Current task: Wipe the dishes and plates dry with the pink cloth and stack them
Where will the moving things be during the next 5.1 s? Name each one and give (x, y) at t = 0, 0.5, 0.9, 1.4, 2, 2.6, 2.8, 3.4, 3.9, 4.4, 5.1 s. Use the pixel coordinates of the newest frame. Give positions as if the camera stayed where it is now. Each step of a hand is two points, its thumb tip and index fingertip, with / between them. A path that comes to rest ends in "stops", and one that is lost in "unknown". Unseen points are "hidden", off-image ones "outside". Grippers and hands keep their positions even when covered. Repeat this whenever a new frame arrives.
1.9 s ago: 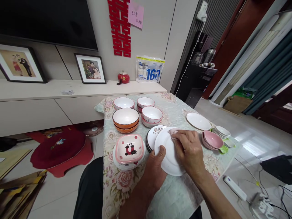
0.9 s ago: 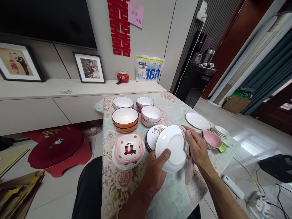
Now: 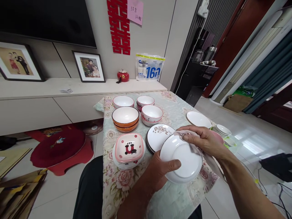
white floral plate with dark rim: (181, 157) (175, 151) (171, 147) (174, 157) (171, 149) (169, 147) (171, 151) (171, 148) (166, 142) (168, 146) (171, 148)
pink cloth: (203, 159) (164, 155) (190, 161) (167, 137) (179, 136) (179, 137) (174, 133) (183, 141) (174, 151) (183, 135) (179, 138)
right hand: (182, 136)/(177, 133) (161, 143)/(155, 143) (186, 130)/(181, 125) (169, 137)/(164, 127) (184, 141)/(179, 134) (182, 143)/(178, 140) (176, 141)/(173, 136) (181, 129)/(176, 125) (174, 162)/(169, 154) (185, 134)/(181, 127) (181, 141)/(177, 138)

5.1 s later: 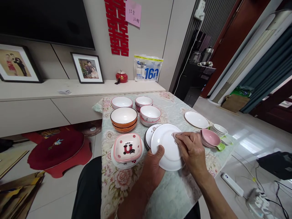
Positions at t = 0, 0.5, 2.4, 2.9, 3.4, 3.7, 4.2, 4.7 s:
white floral plate with dark rim: (168, 147) (170, 149) (166, 142) (171, 149) (168, 148) (173, 152) (174, 146) (182, 152)
pink cloth: (176, 137) (173, 134) (170, 150) (172, 130) (166, 144) (178, 136) (190, 155) (204, 177)
left hand: (164, 143)/(165, 132) (164, 144)/(167, 134) (156, 139)/(166, 136) (163, 143)/(163, 132) (161, 141)/(164, 133) (169, 148)/(171, 139) (181, 161)/(181, 153) (177, 165)/(192, 157)
right hand: (178, 140)/(175, 137) (176, 137)/(173, 137) (168, 164)/(163, 154) (174, 131)/(171, 123) (169, 148)/(162, 137) (180, 133)/(177, 124) (192, 127)/(184, 126) (203, 127)/(184, 128)

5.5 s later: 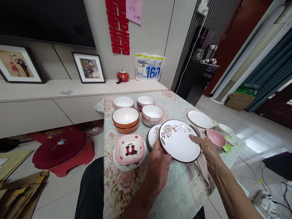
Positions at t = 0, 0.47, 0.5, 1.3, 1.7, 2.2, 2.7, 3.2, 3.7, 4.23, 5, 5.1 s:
white floral plate with dark rim: (180, 141) (174, 143) (174, 143) (180, 147) (183, 153) (178, 147) (184, 154) (182, 152) (180, 148) (184, 153) (166, 137) (167, 137)
pink cloth: (203, 163) (198, 142) (199, 139) (162, 150) (176, 137) (177, 152) (171, 139) (175, 139) (173, 158) (175, 137) (197, 156) (195, 159)
left hand: (173, 153)/(164, 131) (173, 157)/(165, 136) (173, 157)/(166, 136) (180, 162)/(174, 146) (181, 166)/(176, 140) (181, 161)/(173, 137) (183, 168)/(177, 141) (182, 163)/(175, 138) (166, 144)/(176, 140) (176, 151)/(175, 139) (156, 142)/(148, 131) (156, 141)/(149, 130)
right hand: (188, 134)/(189, 126) (195, 129)/(192, 125) (197, 129)/(194, 123) (165, 145)/(161, 143) (181, 131)/(175, 129) (183, 146)/(177, 139) (177, 134)/(173, 130) (180, 135)/(178, 130) (177, 154)/(171, 155) (182, 132)/(176, 129) (201, 148)/(198, 143) (197, 152)/(194, 146)

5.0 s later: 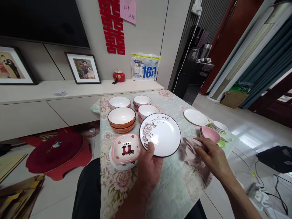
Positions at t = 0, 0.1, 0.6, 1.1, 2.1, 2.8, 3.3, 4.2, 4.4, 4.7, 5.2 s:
white floral plate with dark rim: (160, 135) (161, 135) (163, 137) (177, 124) (192, 117) (194, 117) stops
white floral plate with dark rim: (151, 135) (151, 135) (151, 135) (151, 135) (151, 135) (151, 135) (151, 135) (151, 135) (157, 138) (160, 138) (162, 130)
left hand: (151, 140)/(144, 130) (151, 140)/(145, 130) (155, 140)/(150, 130) (166, 144)/(161, 131) (176, 152)/(177, 140) unknown
right hand: (195, 145)/(193, 140) (192, 149)/(189, 144) (183, 147)/(177, 157) (186, 134)/(186, 135) (193, 117)/(191, 118) unknown

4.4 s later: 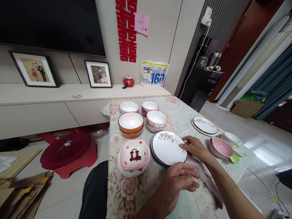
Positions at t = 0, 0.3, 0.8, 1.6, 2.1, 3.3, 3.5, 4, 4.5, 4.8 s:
pink cloth: (205, 176) (205, 176) (205, 176) (204, 176) (193, 147) (202, 131) (209, 123) (198, 129) (179, 139) (199, 128)
white floral plate with dark rim: (170, 148) (176, 148) (186, 145) (176, 146) (186, 155) (197, 152) (204, 144) (192, 141) (187, 138) (188, 141)
left hand: (196, 181)/(196, 170) (197, 183)/(198, 173) (184, 161)/(185, 154) (176, 158)/(166, 142) (187, 170)/(177, 148) (196, 165)/(183, 145) (206, 156)/(192, 138) (194, 152)/(185, 140) (188, 150)/(185, 145) (190, 150)/(179, 138)
right hand: (180, 145)/(181, 142) (185, 146)/(187, 147) (198, 145)/(199, 145) (205, 167)/(202, 160) (199, 149)/(197, 141) (202, 130)/(199, 125) (203, 127)/(199, 120) (195, 130)/(191, 127) (178, 140)/(173, 137) (197, 128)/(195, 124)

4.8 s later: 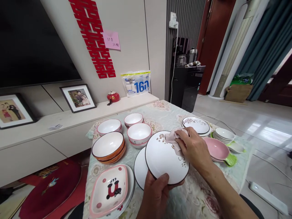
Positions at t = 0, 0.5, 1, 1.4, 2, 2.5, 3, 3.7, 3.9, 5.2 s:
pink cloth: (175, 141) (161, 160) (181, 146) (179, 147) (183, 150) (180, 147) (153, 158) (162, 177) (168, 175) (159, 162)
white floral plate with dark rim: (167, 158) (179, 164) (167, 157) (161, 155) (174, 172) (160, 161) (168, 165) (157, 159) (156, 159) (173, 169)
left hand: (169, 171)/(160, 155) (180, 183)/(168, 158) (169, 172)/(160, 155) (167, 169)/(155, 152) (166, 171)/(163, 155) (154, 162)/(150, 153) (157, 163)/(157, 153) (147, 159)/(155, 152) (145, 159)/(153, 151) (161, 164)/(163, 156)
right hand: (177, 137)/(175, 133) (161, 157)/(154, 150) (180, 136)/(183, 142) (173, 138)/(170, 135) (177, 146)/(174, 140) (179, 136)/(179, 142) (159, 155)/(154, 151) (171, 168)/(163, 169) (175, 167)/(167, 168) (164, 155)/(158, 154)

